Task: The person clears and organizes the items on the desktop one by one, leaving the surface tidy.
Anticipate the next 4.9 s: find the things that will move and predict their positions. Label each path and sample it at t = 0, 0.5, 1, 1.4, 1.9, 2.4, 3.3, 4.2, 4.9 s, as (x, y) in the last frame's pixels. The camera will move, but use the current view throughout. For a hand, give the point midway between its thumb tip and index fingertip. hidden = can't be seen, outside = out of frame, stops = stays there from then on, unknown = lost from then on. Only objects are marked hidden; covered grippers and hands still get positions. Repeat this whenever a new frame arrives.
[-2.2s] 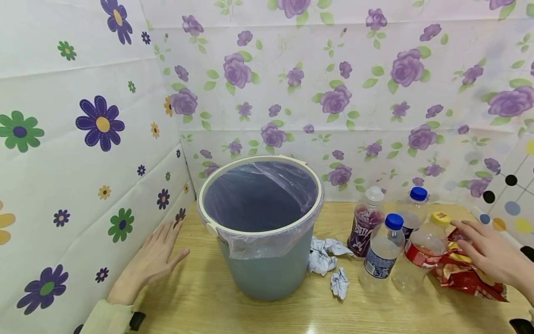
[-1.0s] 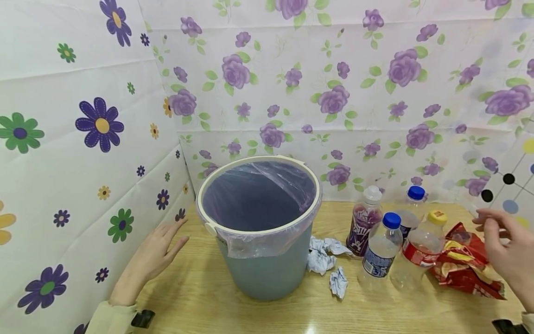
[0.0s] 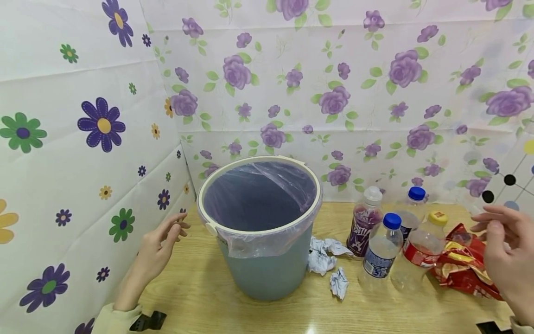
crumpled white paper ball: (339, 284) (339, 284) (339, 284) (339, 284) (339, 284) (339, 284) (337, 286) (339, 278) (340, 259)
left hand: (182, 219) (183, 215) (179, 208) (186, 204) (198, 201) (204, 200) stops
right hand: (482, 210) (471, 215) (448, 219) (420, 227) (377, 242) (338, 263) (327, 285) (331, 281) (330, 261)

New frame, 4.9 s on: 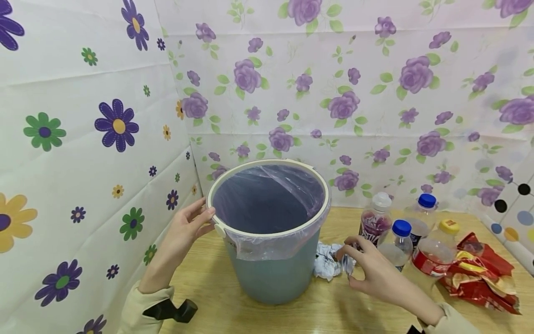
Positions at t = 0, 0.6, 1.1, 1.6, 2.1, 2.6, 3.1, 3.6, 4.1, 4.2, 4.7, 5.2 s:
crumpled white paper ball: (348, 264) (353, 243) (354, 229) (345, 209) (333, 194) (320, 185) (304, 180) hidden hidden hidden hidden hidden
right hand: (337, 266) (341, 242) (342, 230) (334, 212) (322, 198) (310, 186) (294, 180) (297, 179) (328, 176) (331, 180) (333, 203) (321, 236)

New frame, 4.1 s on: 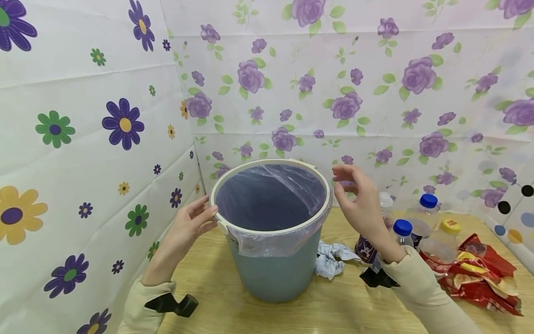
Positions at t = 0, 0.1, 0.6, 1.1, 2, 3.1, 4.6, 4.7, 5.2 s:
crumpled white paper ball: (329, 266) (329, 266) (329, 266) (329, 266) (324, 273) (336, 254) (349, 235) (350, 235) (354, 224)
right hand: (330, 175) (333, 179) (334, 202) (322, 235) (319, 275) (324, 252) (330, 228) (330, 227) (335, 216)

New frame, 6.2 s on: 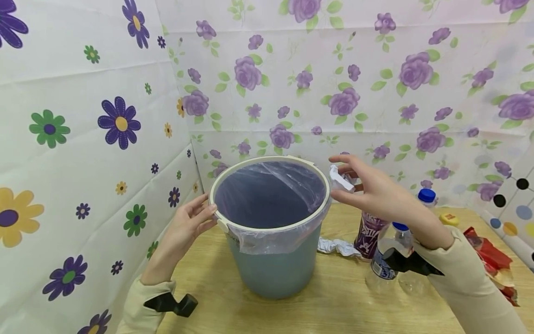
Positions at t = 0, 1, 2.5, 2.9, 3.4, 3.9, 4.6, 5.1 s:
crumpled white paper ball: (342, 179) (293, 172) hidden hidden hidden hidden hidden hidden
right hand: (324, 174) (287, 171) (330, 197) (327, 209) (321, 220) (319, 232) (321, 236) (321, 240)

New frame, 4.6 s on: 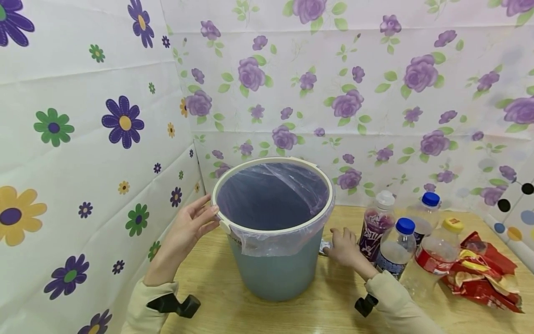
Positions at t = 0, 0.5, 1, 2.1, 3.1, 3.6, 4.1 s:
crumpled white paper ball: hidden hidden hidden (337, 257) (345, 244) (350, 240) (355, 236)
right hand: (323, 238) (323, 242) (329, 256) (331, 259) (334, 238) (336, 229) (339, 223)

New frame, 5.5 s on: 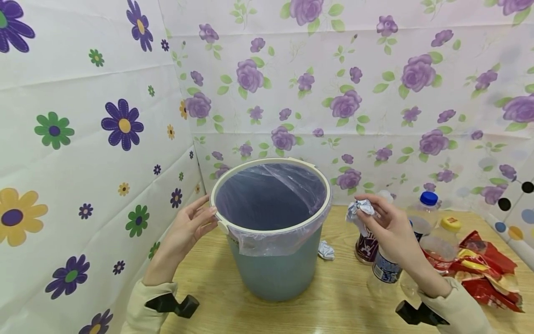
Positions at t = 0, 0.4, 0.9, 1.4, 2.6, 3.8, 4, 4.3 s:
crumpled white paper ball: (360, 212) (358, 200) (354, 186) (338, 172) hidden hidden hidden hidden
right hand: (352, 204) (351, 194) (347, 181) (335, 165) (329, 205) (316, 249) (317, 256) (322, 262)

